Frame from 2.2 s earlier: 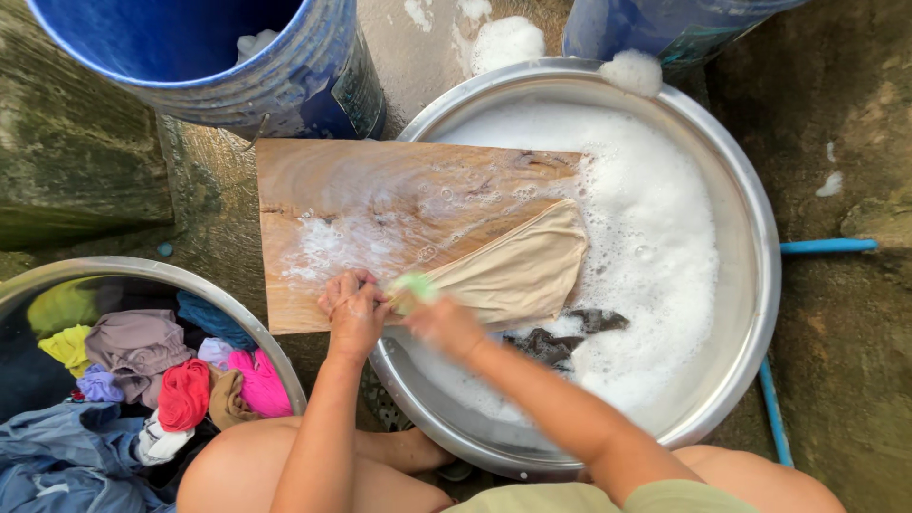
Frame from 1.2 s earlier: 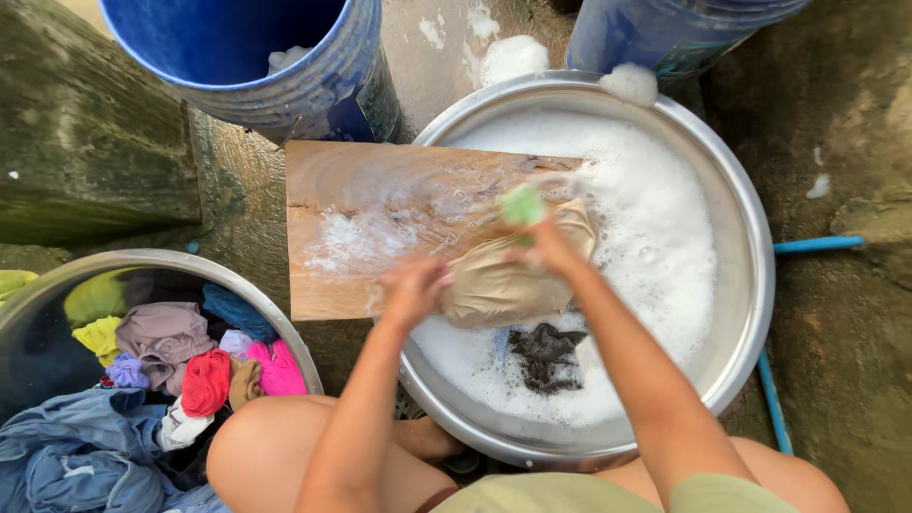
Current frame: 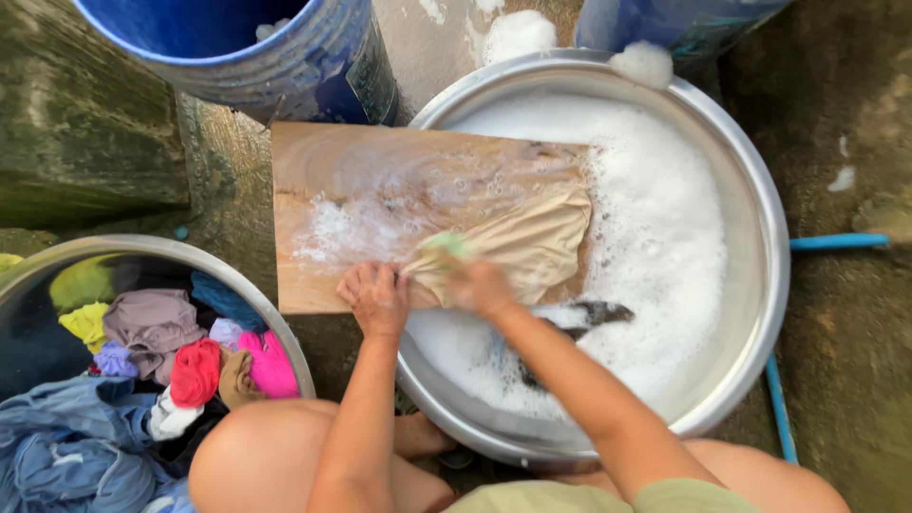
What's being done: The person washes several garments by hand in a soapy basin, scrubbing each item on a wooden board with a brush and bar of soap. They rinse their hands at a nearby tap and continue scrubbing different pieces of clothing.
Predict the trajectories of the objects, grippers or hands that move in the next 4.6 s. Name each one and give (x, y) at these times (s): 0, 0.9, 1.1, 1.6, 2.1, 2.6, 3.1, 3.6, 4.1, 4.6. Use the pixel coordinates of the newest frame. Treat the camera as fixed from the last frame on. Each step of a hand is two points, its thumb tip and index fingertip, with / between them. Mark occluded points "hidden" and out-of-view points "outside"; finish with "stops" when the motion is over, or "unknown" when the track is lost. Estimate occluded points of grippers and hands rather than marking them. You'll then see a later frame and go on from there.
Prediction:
beige underwear: (520, 249) (502, 264) (520, 256) (541, 262) (707, 252) (513, 258) (508, 261) (503, 258) (495, 259) (527, 257)
green scrub brush: (447, 252) (542, 198) (461, 278) (592, 277) (666, 317) (626, 283) (609, 247) (591, 230) (569, 228) (666, 286)
left hand: (406, 278)/(396, 271) (413, 283)/(401, 276) (411, 282)/(398, 275) (496, 288)/(492, 284) (687, 226)/(678, 176) (429, 289)/(423, 265) (416, 294)/(414, 274) (413, 289)/(414, 271) (418, 287)/(420, 277) (464, 266)/(464, 251)
right hand: (442, 279)/(437, 247) (540, 209)/(536, 203) (461, 300)/(453, 275) (552, 309)/(564, 281) (638, 317)/(654, 296) (613, 294)/(633, 268) (593, 231)/(597, 223) (582, 219)/(588, 213) (565, 227)/(569, 213) (642, 279)/(659, 271)

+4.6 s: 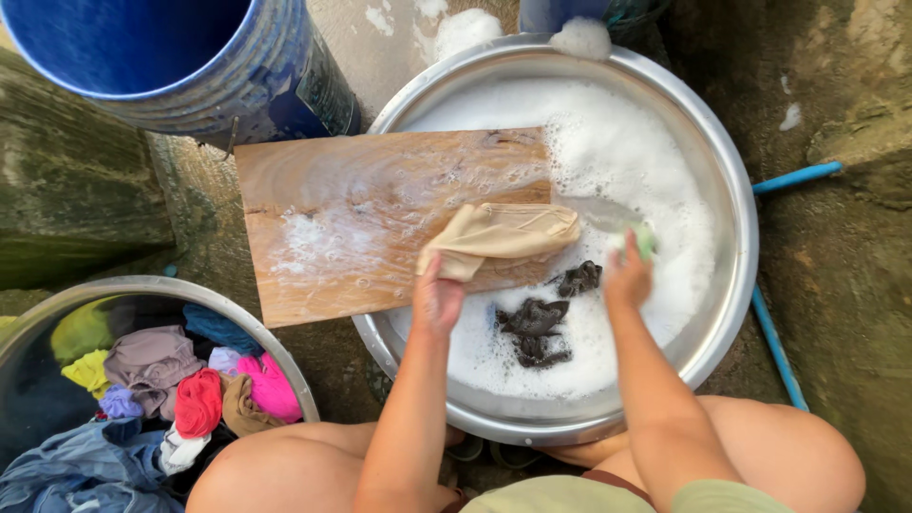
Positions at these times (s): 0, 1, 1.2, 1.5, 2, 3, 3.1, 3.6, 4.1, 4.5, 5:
beige underwear: (499, 234) (445, 268) (447, 259) (464, 251) (458, 256) (534, 217) (498, 230) (455, 254) (486, 251) (468, 258) (489, 247)
green scrub brush: (641, 244) (472, 242) (558, 221) (420, 251) (499, 185) (644, 255) (657, 261) (468, 225) (425, 243) (498, 204) (627, 215)
left hand: (438, 251)/(438, 237) (374, 282)/(373, 282) (375, 279)/(375, 293) (371, 280)/(370, 269) (418, 265)/(435, 261) (504, 243)/(511, 217) (437, 246)/(460, 227) (387, 281)/(402, 265) (389, 286)/(400, 273) (393, 287)/(402, 273) (382, 260)/(428, 233)
right hand: (617, 240)/(633, 230) (464, 259)/(468, 248) (547, 216)/(554, 200) (422, 273)/(412, 254) (481, 228)/(484, 201) (626, 275)/(643, 269) (636, 255)/(648, 260) (455, 256)/(459, 233) (425, 268)/(419, 239) (482, 228)/(485, 208) (614, 213)/(619, 194)

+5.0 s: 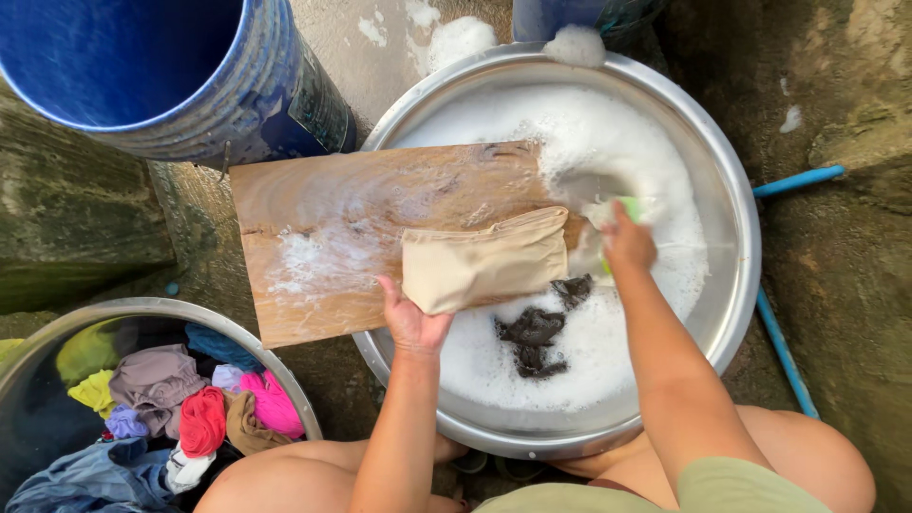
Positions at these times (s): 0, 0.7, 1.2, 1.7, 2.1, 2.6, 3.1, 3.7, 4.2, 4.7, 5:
beige underwear: (482, 262) (434, 267) (438, 267) (445, 268) (451, 266) (585, 205) (443, 260) (454, 261) (462, 256) (472, 259) (507, 268)
green scrub brush: (621, 224) (446, 252) (502, 215) (520, 195) (535, 241) (665, 271) (492, 246) (479, 225) (562, 218) (591, 259) (651, 278)
left hand: (375, 280)/(421, 250) (375, 293)/(389, 274) (375, 300)/(384, 283) (375, 305)/(385, 289) (378, 300)/(390, 282) (596, 229)/(589, 189) (389, 287)/(400, 269) (381, 293)/(385, 284) (376, 290)/(382, 282) (387, 283)/(400, 267) (480, 342)/(470, 339)
right hand: (608, 221)/(612, 202) (439, 274)/(448, 237) (487, 233)/(486, 228) (507, 207)/(503, 199) (522, 239)/(534, 215) (640, 279)/(661, 259) (488, 254)/(483, 237) (475, 253)/(476, 226) (544, 223)/(547, 209) (583, 262)/(593, 237) (551, 302)/(553, 285)

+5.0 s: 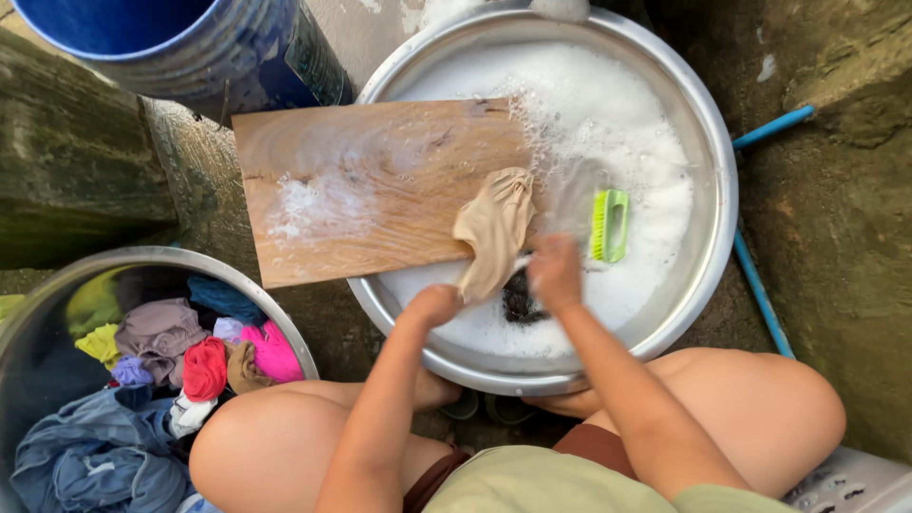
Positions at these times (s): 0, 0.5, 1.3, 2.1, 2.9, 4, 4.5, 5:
beige underwear: (494, 231) (507, 254) (500, 266) (488, 277) (494, 244) (505, 253) (498, 273) (493, 270)
left hand: (468, 301)/(459, 300) (489, 316)/(483, 307) (499, 235)/(517, 236) (470, 313)/(460, 306) (463, 249)/(477, 247) (476, 239)/(491, 232) (467, 248)/(477, 241) (470, 250)/(472, 244)
right hand: (534, 256)/(536, 238) (506, 328)/(502, 299) (488, 291)/(493, 289) (504, 313)/(500, 287) (517, 260)/(515, 259) (499, 307)/(496, 300) (526, 260)/(507, 300) (518, 239)/(510, 268)

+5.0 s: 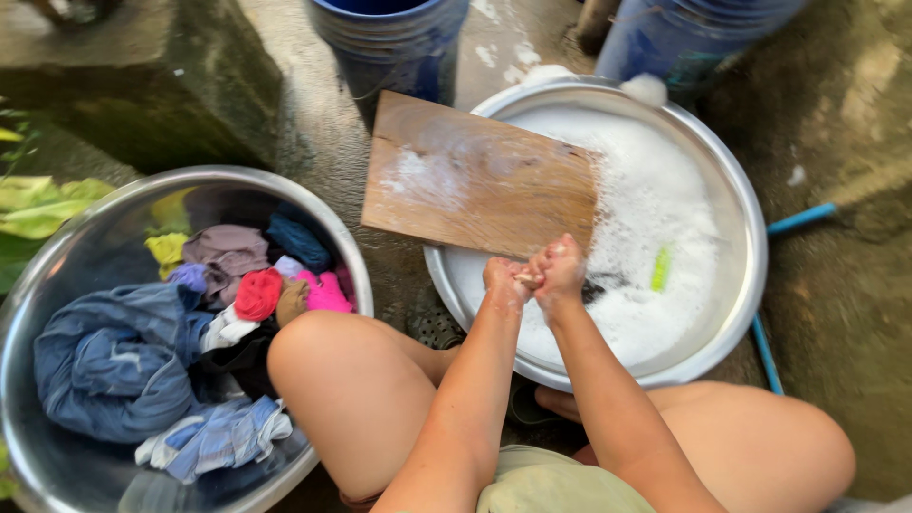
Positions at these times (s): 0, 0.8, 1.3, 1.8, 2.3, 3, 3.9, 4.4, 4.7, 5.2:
beige underwear: (527, 276) (280, 225) (258, 256) stops
light blue garment: hidden hidden hidden hidden (532, 296) (556, 294) (542, 287) (574, 269) (537, 257) (529, 264)
left hand: (520, 244)/(519, 244) (329, 215)/(256, 244) (522, 317)/(515, 299) (527, 321)/(506, 279) (532, 317)/(528, 305) (569, 281)/(565, 280) (533, 297)/(547, 300) (553, 265)/(562, 244) (519, 257)/(534, 263) (529, 282)/(548, 279)
right hand: (570, 235)/(559, 256) (428, 202)/(417, 201) (537, 331)/(558, 289) (561, 319)/(598, 308) (569, 359)/(570, 332) (568, 292)/(550, 287) (538, 303)/(547, 287) (604, 273)/(591, 258) (528, 289)/(538, 263) (546, 262)/(551, 249)

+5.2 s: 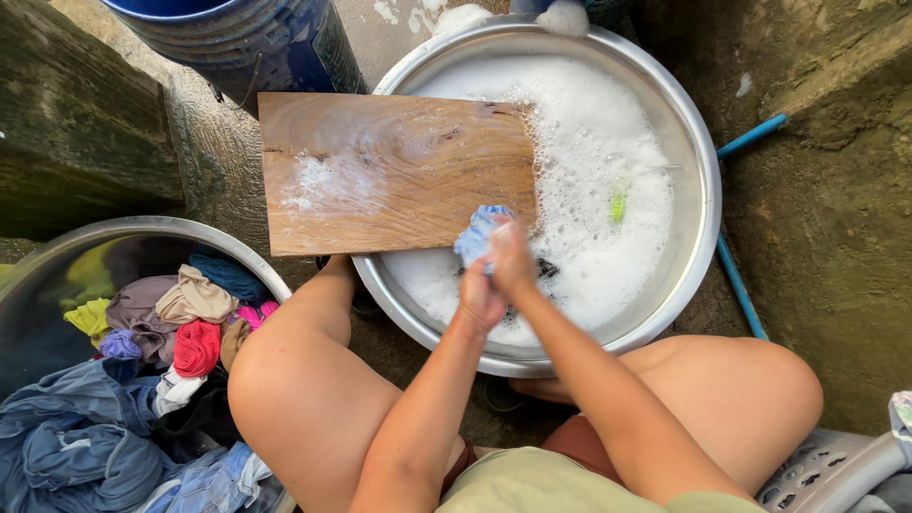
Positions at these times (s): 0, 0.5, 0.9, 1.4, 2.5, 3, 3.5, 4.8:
light blue garment: (483, 237) (506, 246) (532, 242) (517, 237) (519, 283) (506, 268) (501, 260) (552, 231)
white soap bar: hidden hidden hidden hidden (547, 245) (518, 215) (418, 201) (366, 180)
left hand: (487, 254)/(506, 247) (525, 273)/(530, 255) (531, 251)/(505, 223) (504, 273)/(517, 261) (510, 259)/(519, 250) (502, 264)/(508, 246) (452, 256)/(487, 252) (508, 261)/(508, 245)
right hand: (499, 232)/(502, 216) (543, 240)/(537, 230) (546, 231)/(531, 221) (510, 236)/(512, 230) (548, 225)/(526, 229) (506, 221)/(516, 210) (419, 212)/(422, 191) (592, 165)/(564, 183)

